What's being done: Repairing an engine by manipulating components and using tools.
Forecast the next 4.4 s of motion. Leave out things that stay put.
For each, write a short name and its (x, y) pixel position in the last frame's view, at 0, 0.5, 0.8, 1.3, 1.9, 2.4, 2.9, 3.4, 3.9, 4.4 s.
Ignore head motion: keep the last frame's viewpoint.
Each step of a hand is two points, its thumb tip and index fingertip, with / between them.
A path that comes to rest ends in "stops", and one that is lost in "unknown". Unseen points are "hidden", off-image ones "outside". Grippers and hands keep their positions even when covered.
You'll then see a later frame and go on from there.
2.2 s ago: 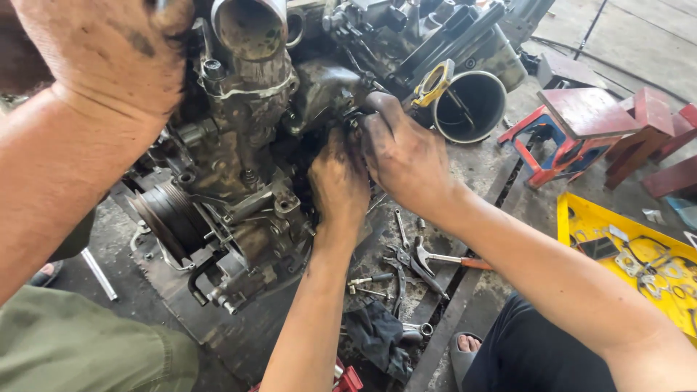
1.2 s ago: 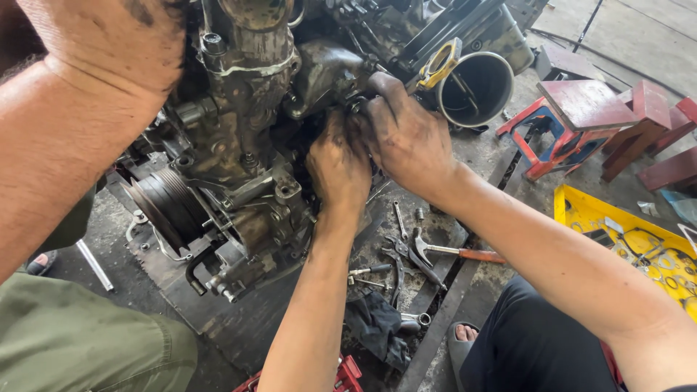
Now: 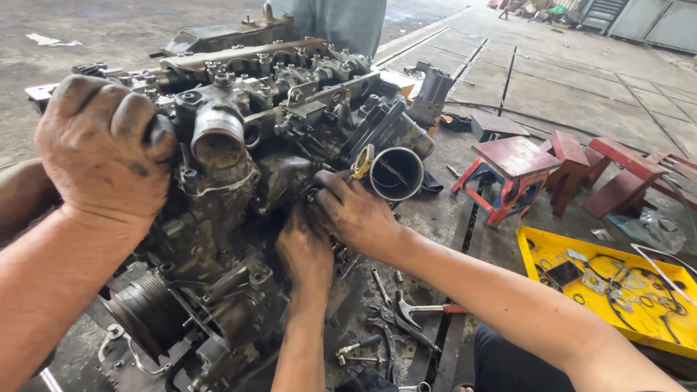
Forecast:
right hand: (323, 218)/(323, 196) (320, 211)/(322, 191) (324, 215)/(320, 188) (317, 210)/(322, 189) (319, 214)/(319, 185) (317, 209)/(314, 186) (316, 203)/(313, 188) (308, 198)/(310, 189) unknown

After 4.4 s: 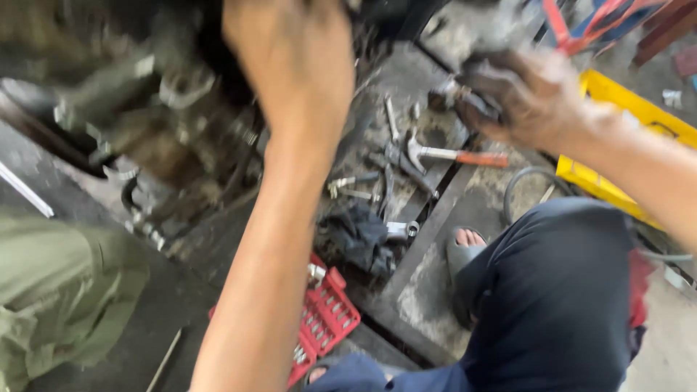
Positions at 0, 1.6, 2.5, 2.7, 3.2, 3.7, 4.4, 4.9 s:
ratchet wrench with extension bar: (470, 98) hidden (407, 149) (403, 184) (407, 211) (429, 166) (422, 170) (403, 163)
dark rag: (357, 237) (337, 227) (335, 139) stops
right hand: (477, 98)/(474, 83) (385, 83)/(390, 82) (415, 155)/(402, 153) (413, 188)/(397, 186) (410, 208)/(411, 220) (427, 179)/(430, 164) (425, 182)/(422, 171) (411, 160)/(411, 168)

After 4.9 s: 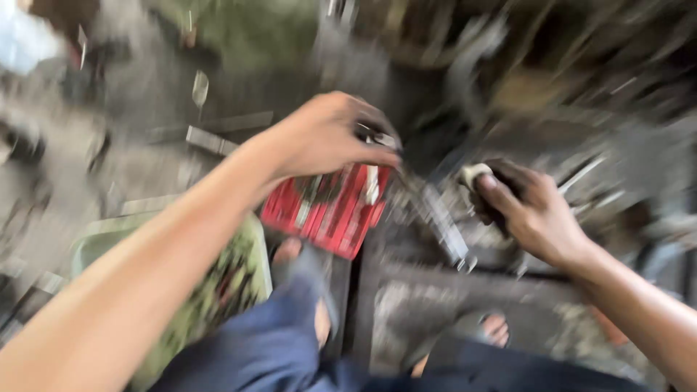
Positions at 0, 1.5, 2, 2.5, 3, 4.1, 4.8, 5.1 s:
ratchet wrench with extension bar: (475, 176) (499, 143) (517, 119) (659, 109) outside outside (567, 160) (536, 174)
small chrome socket: hidden hidden hidden outside (558, 8) (566, 43) hidden hidden
left hand: (393, 163)/(390, 142) (504, 164)/(489, 132) (525, 67)/(507, 44) outside (561, 44)/outside outside/(576, 30) (285, 154)/(292, 152) (334, 164)/(331, 137)
right hand: (482, 178)/(478, 192) (516, 139)/(482, 148) (562, 114)/(550, 112) (609, 134)/(667, 125) outside (679, 133)/outside (564, 185)/(581, 161) (539, 190)/(551, 165)

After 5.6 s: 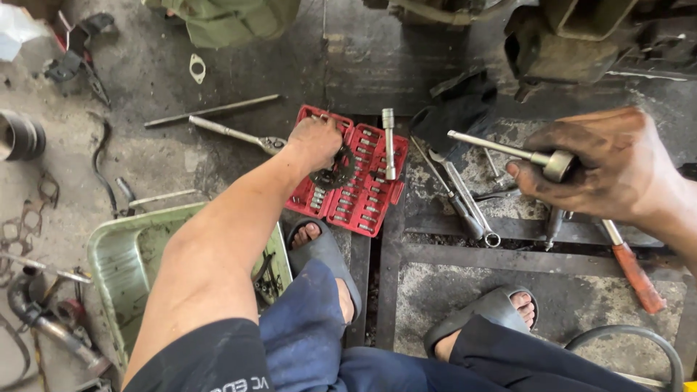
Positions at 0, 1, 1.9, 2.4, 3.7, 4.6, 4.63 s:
ratchet wrench with extension bar: (523, 155) (510, 149) (520, 152) (498, 146) (470, 128) (493, 121) (501, 112)
black sprocket gear: (332, 166) (350, 168) (364, 199) stops
left hand: (323, 158)/(325, 143) (354, 163)/(355, 148) (342, 151)/(325, 133) (341, 160)/(325, 159) (425, 135)/(421, 144) (468, 58)/(445, 80) (472, 41)/(449, 66)
right hand: (520, 170)/(534, 150) (505, 165)/(522, 147) (517, 164)/(530, 147) (500, 165)/(519, 151) (485, 130)/(487, 139) (503, 128)/(494, 139) (508, 125)/(498, 134)

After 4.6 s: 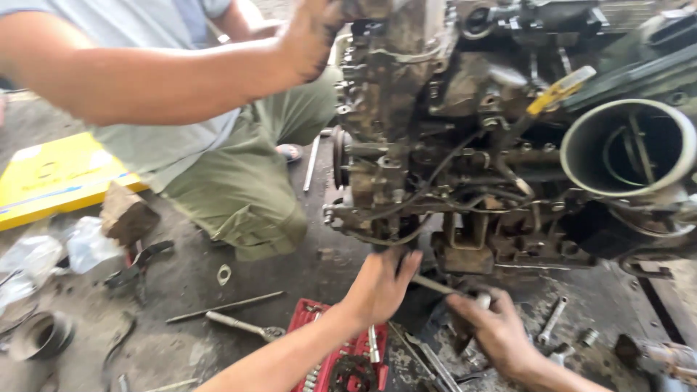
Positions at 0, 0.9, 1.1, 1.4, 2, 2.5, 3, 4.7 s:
ratchet wrench with extension bar: (451, 291) (518, 245) (527, 240) (535, 251) (504, 200) (485, 196) (493, 197) (609, 372)
small chrome socket: hidden hidden hidden (506, 171) (486, 131) (479, 130) (477, 130) hidden
left hand: (414, 251)/(406, 262) (504, 161)/(510, 194) (499, 154)/(507, 180) (506, 171)/(525, 188) (480, 145)/(507, 164) (478, 146)/(504, 164) (477, 145)/(496, 163) (333, 310)/(325, 315)
right hand: (457, 300)/(454, 307) (541, 288)/(504, 276) (524, 278)/(542, 245) (500, 264)/(507, 259) (478, 219)/(486, 215) (466, 228)/(494, 200) (487, 222)/(509, 209) (644, 373)/outside

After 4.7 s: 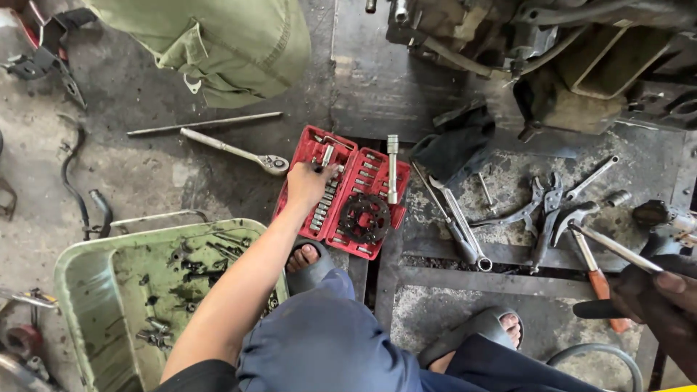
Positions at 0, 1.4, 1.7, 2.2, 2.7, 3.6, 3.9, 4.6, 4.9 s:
ratchet wrench with extension bar: (637, 259) (608, 258) (599, 253) (615, 267) (617, 281) (681, 238) outside outside outside
wider chrome socket: hidden hidden hidden (402, 185) (549, 209) hidden hidden outside outside
left hand: (335, 168)/(325, 172) (336, 177)/(339, 165) (343, 176)/(343, 155) (401, 200)/(406, 174) (550, 234)/(555, 202) outside outside outside outside
right hand: (680, 266)/(692, 310) (623, 275)/(599, 283) (619, 273)/(597, 277) (612, 277)/(595, 260) (604, 297)/(599, 285) (690, 251)/(655, 253) outside outside outside

